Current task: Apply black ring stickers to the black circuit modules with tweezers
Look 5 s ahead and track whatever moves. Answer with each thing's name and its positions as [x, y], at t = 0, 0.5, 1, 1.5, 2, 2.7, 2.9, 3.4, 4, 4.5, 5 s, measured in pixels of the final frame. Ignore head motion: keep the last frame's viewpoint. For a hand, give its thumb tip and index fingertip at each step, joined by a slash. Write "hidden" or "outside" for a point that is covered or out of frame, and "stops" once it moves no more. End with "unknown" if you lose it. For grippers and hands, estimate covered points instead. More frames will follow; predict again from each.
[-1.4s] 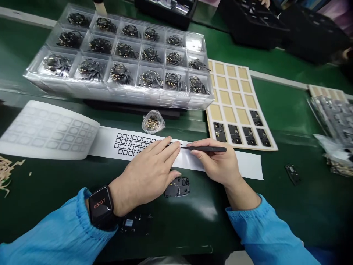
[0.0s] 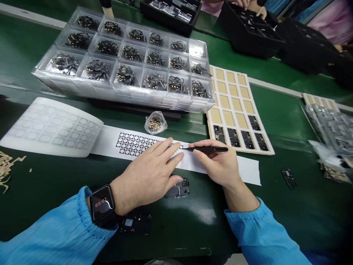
black tweezers: [206, 149] [223, 167] [207, 168] [208, 171] stops
black circuit module: [178, 188] [179, 187] [175, 179] stops
black ring sticker: [181, 147] [188, 161] [178, 174] stops
left hand: [182, 178]/[184, 156] [181, 190]/[179, 173] [171, 185]/[170, 176] stops
right hand: [194, 151]/[192, 146] [206, 166]/[207, 161] [194, 171]/[197, 167] [195, 173]/[196, 172] [194, 173]/[195, 172] [193, 174]/[195, 172] stops

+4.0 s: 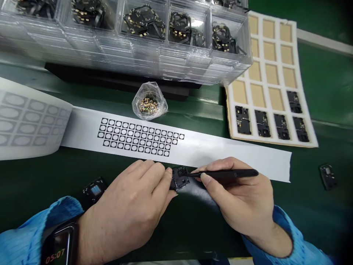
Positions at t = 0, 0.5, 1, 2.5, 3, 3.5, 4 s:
black tweezers: [224, 174] [224, 174] [224, 176] [230, 195] [224, 197] [230, 190] [225, 194]
left hand: [172, 189]/[173, 175] [173, 189]/[174, 174] [172, 189]/[173, 174] [164, 195]/[181, 177] stops
right hand: [202, 175]/[204, 172] [201, 175]/[204, 172] [201, 176]/[205, 172] [205, 189]/[205, 185] [201, 189]/[200, 186] [204, 183]/[204, 179] [201, 182]/[199, 181]

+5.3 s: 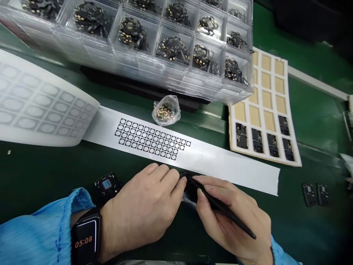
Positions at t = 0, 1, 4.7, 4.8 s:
black tweezers: [222, 207] [218, 204] [230, 182] [234, 179]
black circuit module: [187, 184] [188, 186] [176, 187] [176, 187]
left hand: [173, 197]/[184, 182] [175, 197]/[184, 182] [179, 114]/[172, 111] [163, 122]/[155, 117]
right hand: [202, 194]/[204, 192] [198, 190]/[197, 189] [226, 182]/[215, 179] [228, 180]/[217, 175]

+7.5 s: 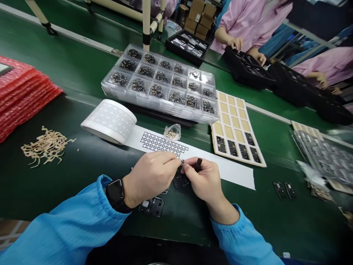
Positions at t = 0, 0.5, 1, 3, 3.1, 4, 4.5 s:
black tweezers: [198, 164] [196, 169] [199, 162] [146, 114] [195, 127] [196, 172] [186, 168]
small gold contact piece: [183, 162] [181, 164] [186, 167] hidden hidden [184, 174] [184, 174]
left hand: [177, 165]/[180, 168] [177, 161]/[180, 166] [183, 174]/[188, 170] unknown
right hand: [185, 164]/[182, 170] [183, 168]/[181, 171] [186, 168]/[184, 171] [131, 123]/[134, 127] [171, 134]/[173, 140] [191, 173]/[192, 175] [185, 173]/[189, 171]

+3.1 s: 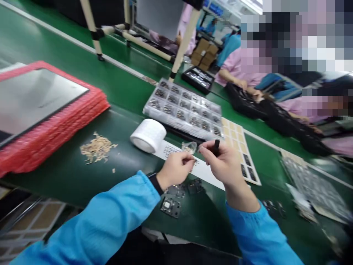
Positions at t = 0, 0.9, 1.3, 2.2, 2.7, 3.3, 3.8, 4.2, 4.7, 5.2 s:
black tweezers: [216, 148] [207, 183] [198, 179] [198, 179] [199, 180] [202, 181] [218, 175] [209, 175] stops
small gold contact piece: hidden [199, 183] [199, 183] [199, 184] [194, 185] stops
right hand: [199, 150]/[198, 154] [203, 183]/[204, 185] [197, 183]/[201, 182] [197, 183]/[201, 183] [196, 184]/[200, 183] [198, 185]/[201, 184] [211, 174]/[208, 173] [202, 174]/[204, 174] stops

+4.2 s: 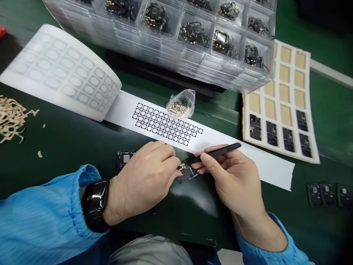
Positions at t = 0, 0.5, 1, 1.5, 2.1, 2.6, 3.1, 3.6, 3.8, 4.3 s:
black tweezers: [213, 154] [212, 153] [212, 153] [210, 152] [210, 152] [217, 151] [216, 150] [218, 151] [218, 151] [240, 146]
left hand: [180, 167]/[176, 170] [181, 166]/[179, 167] [181, 166]/[179, 167] [181, 167]/[179, 169] [174, 175]/[183, 170] [165, 181]/[183, 170] [164, 170]/[184, 167] [166, 173]/[183, 165] [165, 177]/[182, 167] [173, 167]/[180, 162]
right hand: [199, 152]/[203, 152] [198, 152]/[202, 151] [199, 151]/[203, 151] [196, 150]/[200, 151] [195, 150]/[200, 150] [203, 149]/[207, 148] [204, 150]/[207, 149] [205, 150]/[209, 149] [206, 149]/[209, 149] [218, 154]/[215, 158]

